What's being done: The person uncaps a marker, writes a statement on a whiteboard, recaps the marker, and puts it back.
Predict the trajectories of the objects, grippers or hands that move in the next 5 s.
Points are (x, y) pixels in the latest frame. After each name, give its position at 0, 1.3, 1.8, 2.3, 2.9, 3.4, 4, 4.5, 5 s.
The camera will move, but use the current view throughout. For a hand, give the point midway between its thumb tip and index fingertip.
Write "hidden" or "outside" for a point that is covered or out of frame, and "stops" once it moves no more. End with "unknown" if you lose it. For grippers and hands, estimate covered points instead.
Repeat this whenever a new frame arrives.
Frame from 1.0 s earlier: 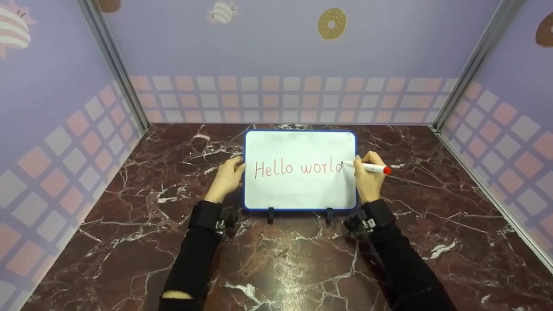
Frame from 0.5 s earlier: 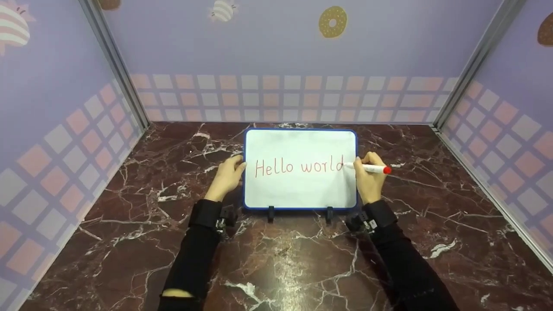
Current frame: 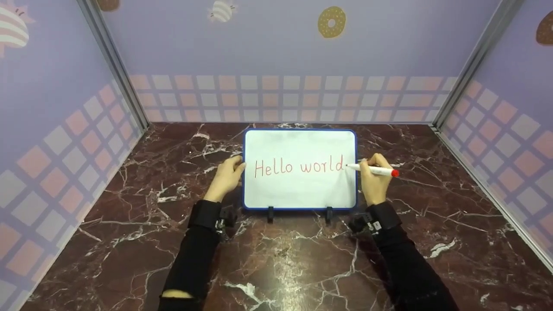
white marker with red end: (373, 169) (379, 168) (381, 167) (404, 161) (408, 164) (409, 164) (382, 163) (350, 173) (344, 177)
red marker cap: hidden hidden hidden (217, 195) (216, 194) (217, 184) (259, 155) (299, 176) (308, 182)
left hand: (241, 158) (242, 158) (242, 157) (228, 164) (214, 186) (212, 181) (257, 152) (294, 173) (304, 178)
right hand: (363, 162) (369, 163) (371, 161) (393, 151) (397, 155) (397, 155) (371, 154) (340, 167) (330, 171)

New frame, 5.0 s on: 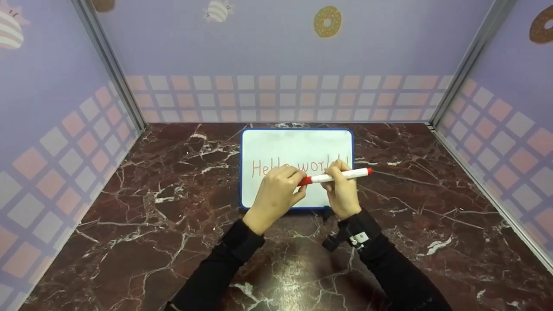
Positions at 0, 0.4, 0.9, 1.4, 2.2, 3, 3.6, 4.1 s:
white marker with red end: (340, 176) (341, 176) (340, 177) (332, 167) (325, 165) (327, 163) (383, 144) (385, 169)
red marker cap: (305, 181) (310, 181) (309, 181) (300, 173) (297, 170) (299, 167) (362, 129) (374, 154)
left hand: (301, 178) (308, 178) (309, 177) (301, 169) (295, 166) (295, 159) (234, 128) (219, 140)
right hand: (327, 170) (326, 170) (324, 170) (328, 152) (315, 161) (321, 160) (376, 139) (382, 165)

